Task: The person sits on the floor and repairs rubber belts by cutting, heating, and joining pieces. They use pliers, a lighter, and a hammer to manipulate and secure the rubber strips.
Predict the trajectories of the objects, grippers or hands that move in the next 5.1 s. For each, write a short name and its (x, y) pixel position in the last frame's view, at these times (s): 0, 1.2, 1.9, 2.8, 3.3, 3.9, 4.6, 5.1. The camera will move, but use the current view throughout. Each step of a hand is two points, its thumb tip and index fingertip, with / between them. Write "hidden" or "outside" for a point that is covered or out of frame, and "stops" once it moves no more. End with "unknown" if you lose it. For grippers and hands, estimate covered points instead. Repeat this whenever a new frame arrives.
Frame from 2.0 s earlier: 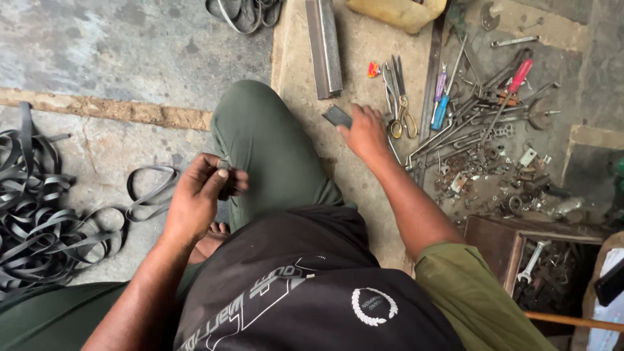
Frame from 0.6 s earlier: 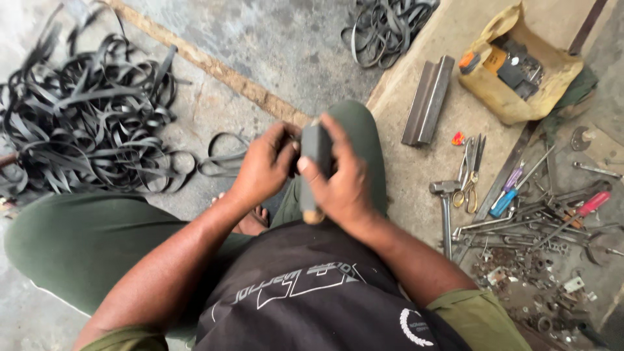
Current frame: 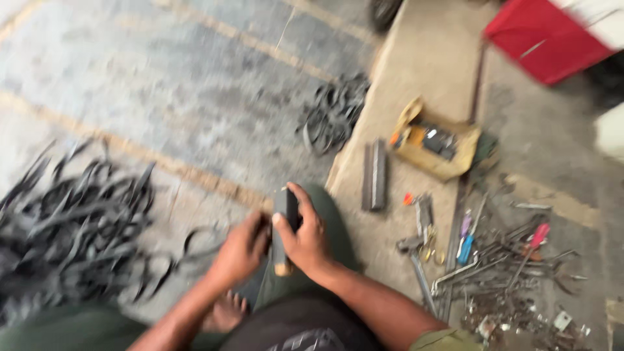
grey sandpaper-wrapped wooden block: (284, 226) (288, 216) (274, 218) (298, 184) (286, 211) (284, 204) (295, 209) (298, 178)
black rubber strip: (265, 226) hidden hidden (199, 256) (197, 252) (263, 218) (255, 209) (280, 225)
left hand: (269, 232)/(268, 221) (268, 229)/(275, 214) (259, 217)/(265, 205) (276, 226)/(278, 220) (266, 220)/(267, 213) (268, 224)/(271, 216) (250, 217)/(256, 206) (273, 235)/(278, 223)
right hand: (278, 215)/(292, 184) (284, 207)/(297, 177) (275, 209)/(287, 176) (289, 185)/(305, 158) (279, 201)/(294, 168) (279, 189)/(292, 163) (295, 197)/(310, 165) (293, 167)/(315, 141)

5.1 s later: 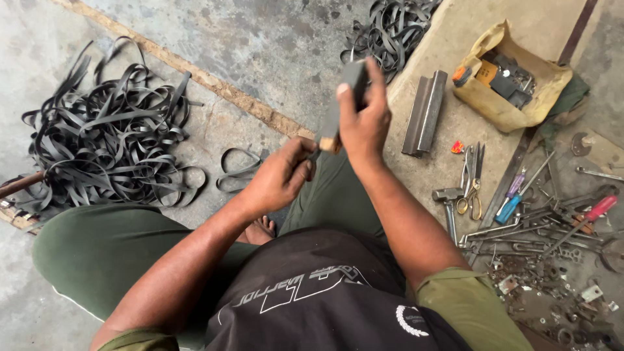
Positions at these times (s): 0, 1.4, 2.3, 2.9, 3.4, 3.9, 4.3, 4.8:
grey sandpaper-wrapped wooden block: (341, 105) (331, 145) (331, 142) (319, 159) (305, 180) (314, 161) (309, 174) (325, 145)
black rubber strip: (314, 156) (303, 147) (297, 144) (299, 142) (287, 150) (297, 157) (293, 155) (306, 157)
left hand: (306, 166)/(313, 153) (296, 155)/(303, 123) (292, 149)/(296, 141) (294, 149)/(296, 142) (294, 149)/(297, 144) (301, 158)/(307, 151) (298, 157)/(306, 147) (308, 159)/(316, 150)
right hand: (339, 91)/(369, 61) (315, 142)/(324, 112) (324, 147)/(354, 100) (319, 149)/(341, 106) (307, 161)/(326, 121) (308, 144)/(331, 101) (307, 164)/(324, 122) (324, 128)/(347, 95)

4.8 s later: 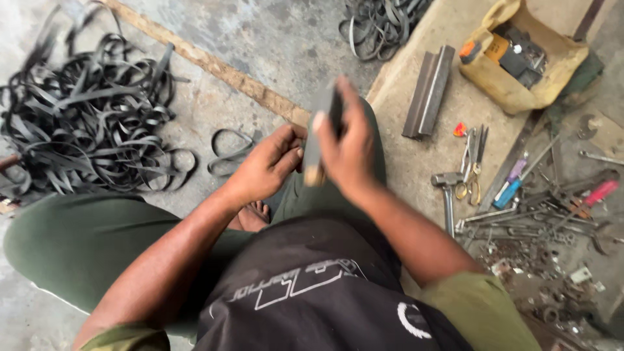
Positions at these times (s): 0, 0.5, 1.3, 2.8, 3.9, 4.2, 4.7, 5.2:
grey sandpaper-wrapped wooden block: (322, 135) (340, 101) (330, 115) (390, 117) (397, 157) stops
black rubber strip: (301, 148) (310, 148) (307, 150) (254, 135) (316, 147) (308, 155) (329, 171) (323, 162)
left hand: (303, 150)/(311, 140) (307, 152)/(312, 142) (306, 151)/(308, 143) (227, 100)/(229, 90) (311, 154)/(311, 119) (309, 160)/(317, 155) (326, 176)/(329, 183) (318, 169)/(321, 180)
right hand: (320, 117)/(346, 79) (341, 88)/(372, 52) (330, 102)/(356, 64) (381, 126)/(406, 85) (327, 142)/(319, 142) (317, 151)/(320, 152) (338, 162)/(343, 166) (463, 131)/(467, 116)

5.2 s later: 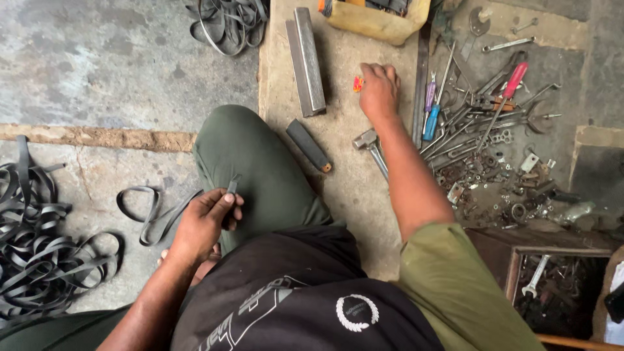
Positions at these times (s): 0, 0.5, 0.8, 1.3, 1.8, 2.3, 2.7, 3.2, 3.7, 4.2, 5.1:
black rubber strip: (233, 187) (213, 171) (218, 168) (204, 172) (204, 172) (209, 166) (198, 167) (191, 170) (196, 176) (191, 172) (219, 181)
small red and yellow glue tube: (358, 85) (326, 107) (230, 186) (213, 189) (215, 186) (219, 184) (209, 185) (203, 188) (205, 190) (210, 185) (192, 105)
steel pliers: (375, 101) (375, 101) (375, 101) (376, 98) (375, 97) (358, 77) (247, 167) (238, 176) (232, 195) (240, 187) (220, 147)
left hand: (230, 197)/(241, 204) (214, 181)/(226, 182) (220, 179)/(231, 177) (203, 182)/(212, 178) (204, 180)/(212, 175) (207, 177)/(212, 172) (196, 179)/(199, 169) (190, 181)/(193, 174) (193, 187)/(191, 178) (186, 182)/(190, 175) (217, 194)/(219, 192)
right hand: (365, 82)/(362, 66) (322, 112)/(328, 101) (229, 200)/(232, 186) (384, 114)/(387, 106) (374, 107)/(384, 98) (353, 95)/(361, 77) (269, 175)/(269, 166) (270, 187)/(249, 168) (273, 188)/(236, 171) (266, 186)/(275, 178) (226, 172)/(227, 170)

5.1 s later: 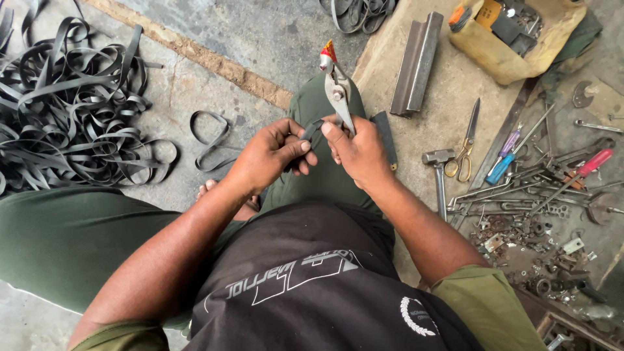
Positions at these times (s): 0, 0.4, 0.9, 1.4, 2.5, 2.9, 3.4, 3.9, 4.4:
black rubber strip: (312, 132) (312, 136) (303, 129) (299, 121) (295, 122) (297, 125) (298, 119) (299, 124) (300, 127)
small red and yellow glue tube: (328, 54) (327, 53) (322, 63) (307, 104) (305, 119) (308, 122) (313, 108) (310, 113) (314, 114)
steel pliers: (339, 99) (339, 99) (337, 103) (331, 126) (331, 133) (334, 135) (338, 128) stops
left hand: (305, 143)/(306, 142) (308, 145)/(308, 144) (297, 133)/(302, 137) (294, 125)/(303, 123) (293, 124)/(300, 125) (294, 126)/(301, 129) (292, 123)/(300, 124) (293, 128)/(302, 125) (294, 132)/(303, 125)
right hand: (325, 126)/(321, 125) (320, 131)/(321, 132) (330, 126)/(335, 129) (332, 136)/(346, 136) (340, 148)/(339, 114) (357, 155)/(346, 108) (342, 139)/(347, 127) (340, 139)/(347, 131) (347, 139)/(356, 135)

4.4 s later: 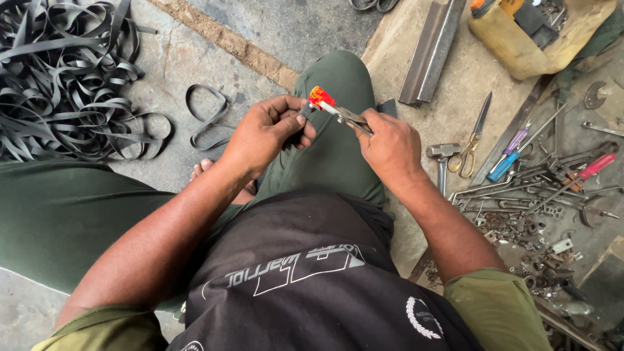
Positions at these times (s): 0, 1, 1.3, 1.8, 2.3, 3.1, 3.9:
small red and yellow glue tube: (321, 98) (321, 91) (324, 88) (324, 85) (323, 88) (315, 97) (310, 105)
steel pliers: (349, 118) (350, 109) (352, 106) (352, 105) (351, 108) (346, 114) (343, 116)
right hand: (354, 127)/(364, 123) (364, 121)/(374, 119) (363, 120)/(373, 119) (364, 120)/(374, 117) (363, 122)/(372, 121) (364, 121)/(374, 123) (361, 115)/(374, 121)

